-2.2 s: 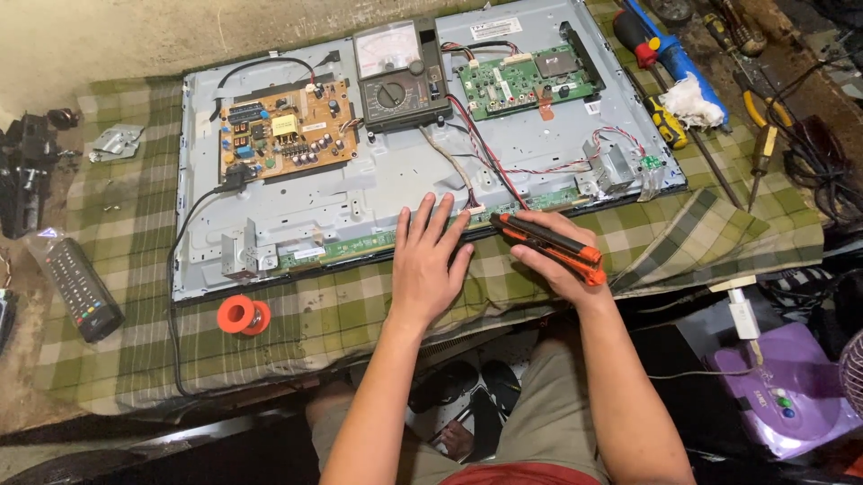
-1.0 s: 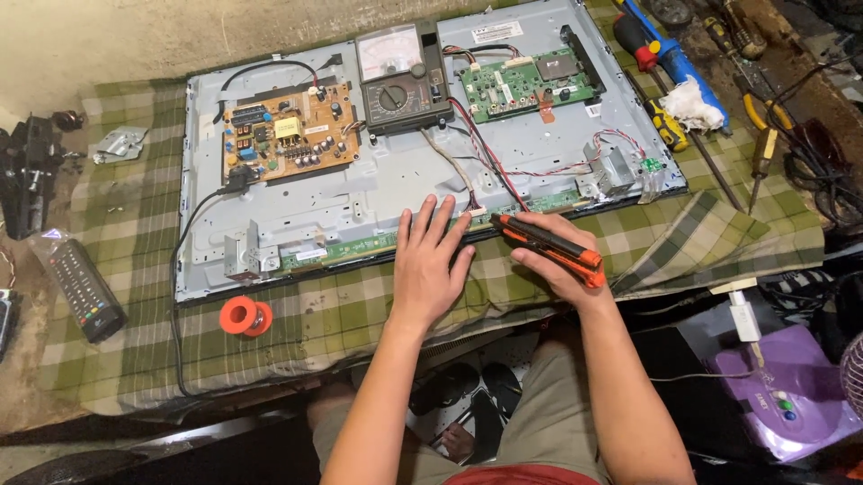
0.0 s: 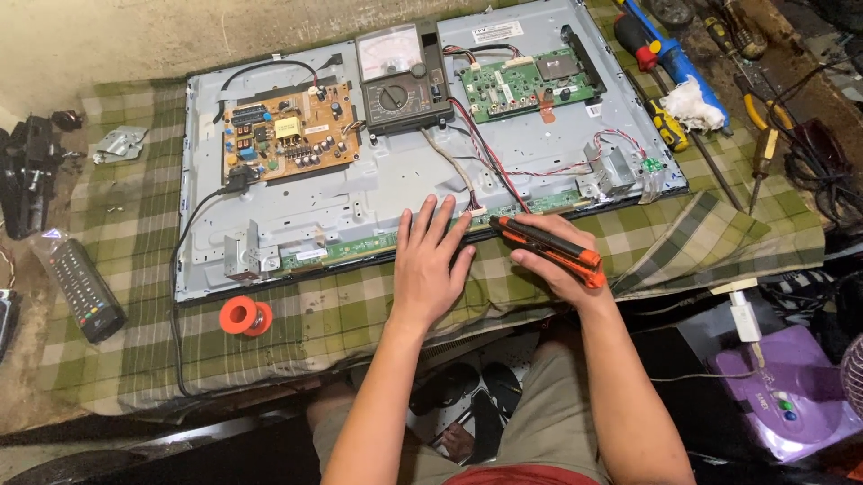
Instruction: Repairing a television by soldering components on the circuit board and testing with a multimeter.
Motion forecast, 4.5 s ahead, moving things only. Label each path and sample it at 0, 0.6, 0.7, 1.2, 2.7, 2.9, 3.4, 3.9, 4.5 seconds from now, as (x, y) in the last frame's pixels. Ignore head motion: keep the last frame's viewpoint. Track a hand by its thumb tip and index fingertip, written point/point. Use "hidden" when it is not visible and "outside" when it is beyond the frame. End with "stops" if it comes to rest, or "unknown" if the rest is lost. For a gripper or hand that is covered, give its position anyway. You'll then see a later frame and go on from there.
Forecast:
orange and black utility knife: (549, 248) (548, 247) (547, 247) (550, 247) (551, 248) (552, 246) (552, 248) (567, 245) (596, 239)
left hand: (474, 246)/(471, 214) (474, 246)/(470, 214) (474, 247)/(470, 215) (474, 246)/(470, 215) (474, 247)/(470, 215) (474, 246)/(470, 215) (473, 246)/(470, 215) (473, 246)/(470, 215) (504, 262)/(499, 226)
right hand: (508, 251)/(517, 218) (507, 254)/(516, 219) (507, 253)/(516, 217) (513, 249)/(522, 217) (514, 247)/(522, 215) (514, 245)/(523, 216) (513, 247)/(523, 217) (529, 238)/(540, 212) (569, 225)/(579, 202)

